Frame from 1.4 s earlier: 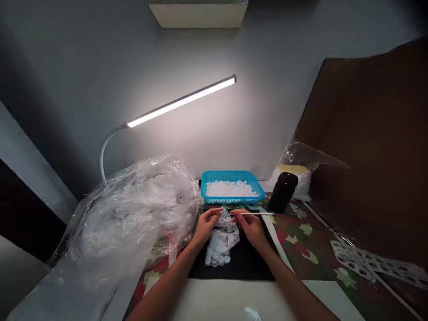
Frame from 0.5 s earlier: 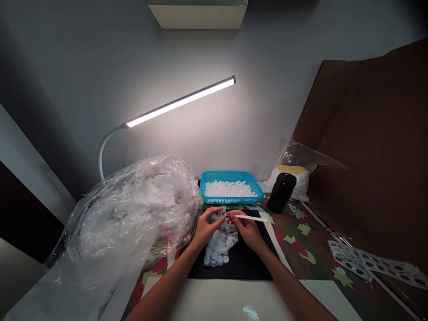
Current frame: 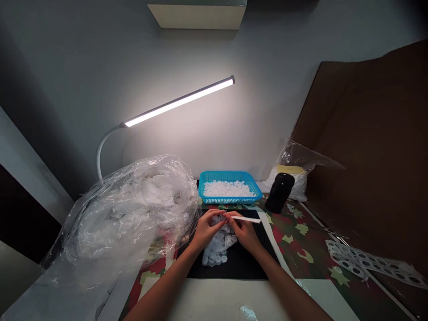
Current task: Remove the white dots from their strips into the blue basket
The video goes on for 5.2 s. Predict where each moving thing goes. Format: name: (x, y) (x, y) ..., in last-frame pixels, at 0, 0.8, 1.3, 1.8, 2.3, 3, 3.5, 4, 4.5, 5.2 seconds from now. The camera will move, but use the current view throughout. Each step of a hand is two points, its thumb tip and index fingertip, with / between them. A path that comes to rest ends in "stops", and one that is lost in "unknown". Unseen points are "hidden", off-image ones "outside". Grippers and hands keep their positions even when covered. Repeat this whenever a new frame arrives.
white craft knife: (241, 218) (252, 211) (249, 213) (244, 215) (252, 210) (240, 217) (251, 210) (242, 214) (255, 208) (250, 211)
right hand: (229, 217)/(224, 217) (238, 209)/(230, 212) (234, 212)/(227, 215) (230, 215)/(225, 220) (237, 211)/(231, 218) (227, 220)/(225, 226) (237, 211)/(234, 217) (230, 217)/(228, 222) (240, 209)/(235, 216) (236, 211)/(231, 216)

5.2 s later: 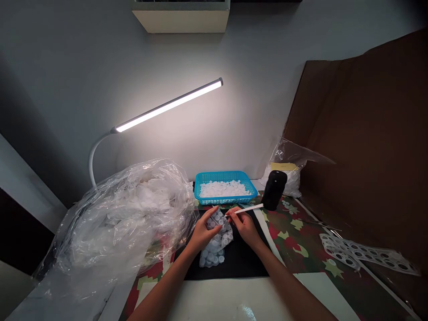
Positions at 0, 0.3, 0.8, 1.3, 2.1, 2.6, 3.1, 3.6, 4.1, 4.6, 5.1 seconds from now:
white craft knife: (245, 210) (243, 210) (246, 208) (241, 209) (242, 209) (243, 210) (244, 222) (246, 220) (245, 218) (241, 221) (238, 223)
left hand: (221, 226)/(219, 207) (222, 227)/(220, 207) (222, 227)/(220, 208) (221, 226)/(218, 207) (219, 226)/(218, 208) (214, 219)/(217, 212) (218, 219)/(217, 207) (214, 213)/(214, 214) (214, 215)/(216, 215) (217, 220)/(215, 205) (217, 222)/(217, 205)
right hand: (231, 211)/(227, 216) (229, 212)/(225, 217) (232, 209)/(229, 216) (228, 213)/(227, 222) (229, 212)/(227, 220) (229, 212)/(226, 218) (227, 215)/(226, 209) (229, 213)/(229, 207) (232, 208)/(231, 202) (225, 218)/(220, 221) (222, 221)/(217, 224)

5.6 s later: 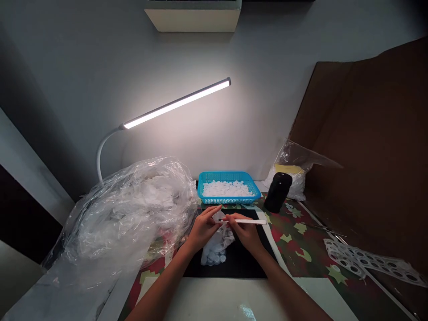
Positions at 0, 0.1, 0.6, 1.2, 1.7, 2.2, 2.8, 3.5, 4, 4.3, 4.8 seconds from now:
white craft knife: (245, 221) (249, 219) (248, 218) (252, 217) (246, 220) (244, 220) (248, 219) (247, 219) (246, 218) (257, 213) (247, 216)
right hand: (228, 217)/(223, 222) (233, 213)/(226, 219) (232, 214)/(226, 219) (235, 211)/(229, 217) (229, 215)/(224, 224) (229, 216)/(224, 224) (232, 214)/(227, 223) (230, 215)/(226, 223) (230, 214)/(227, 224) (243, 205)/(236, 218) (228, 216)/(230, 210)

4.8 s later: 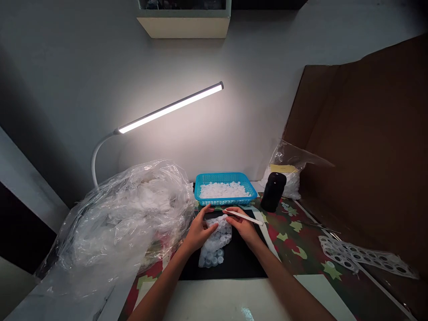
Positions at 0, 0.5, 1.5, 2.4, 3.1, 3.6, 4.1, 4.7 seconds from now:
white craft knife: (243, 217) (248, 217) (247, 220) (245, 223) (253, 217) (249, 220) (246, 222) (244, 222)
left hand: (218, 224)/(212, 205) (214, 214)/(219, 220) (218, 219)/(216, 209) (217, 220)/(216, 207) (217, 220)/(215, 205) (218, 221)/(216, 205) (219, 222)/(218, 206) (214, 219)/(211, 203)
right hand: (225, 218)/(226, 211) (229, 215)/(231, 208) (227, 215)/(228, 209) (227, 217)/(221, 219) (238, 208)/(230, 214) (232, 212)/(226, 216) (230, 213)/(224, 218) (229, 213)/(222, 220)

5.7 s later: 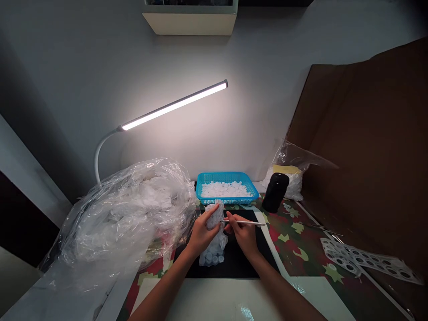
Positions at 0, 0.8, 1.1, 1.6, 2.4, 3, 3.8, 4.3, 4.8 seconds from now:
white craft knife: (244, 222) (238, 223) (247, 217) (247, 219) (241, 225) (242, 225) (241, 227) (240, 230) (238, 232)
right hand: (229, 215)/(223, 223) (226, 219)/(219, 218) (232, 213)/(225, 214) (230, 215)/(224, 215) (225, 221)/(218, 219) (227, 220)/(220, 218) (224, 225)/(217, 223) (224, 227)/(217, 223) (223, 229)/(215, 227)

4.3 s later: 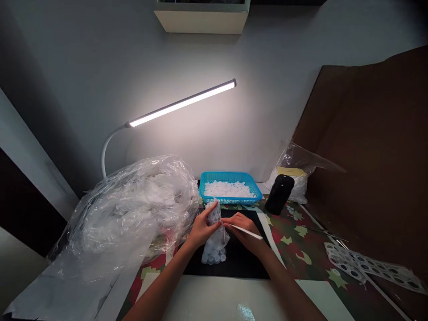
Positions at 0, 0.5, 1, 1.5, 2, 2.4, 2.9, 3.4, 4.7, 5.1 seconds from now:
white craft knife: (243, 230) (241, 232) (244, 225) (249, 216) (250, 213) (249, 217) (247, 221) (247, 217) (248, 222) (243, 226)
left hand: (222, 222)/(217, 202) (223, 228)/(223, 206) (222, 219)/(219, 204) (222, 218)/(218, 205) (225, 225)/(222, 210) (227, 227)/(223, 210) (227, 228)/(224, 209) (224, 224)/(219, 205) (227, 228)/(221, 205) (229, 234)/(227, 209)
right hand: (227, 226)/(220, 222) (226, 228)/(218, 225) (230, 220)/(223, 218) (234, 214)/(229, 215) (235, 214)/(232, 217) (232, 217)/(228, 216) (229, 219)/(225, 219) (233, 216)/(228, 216) (231, 218)/(226, 216) (227, 221)/(223, 220)

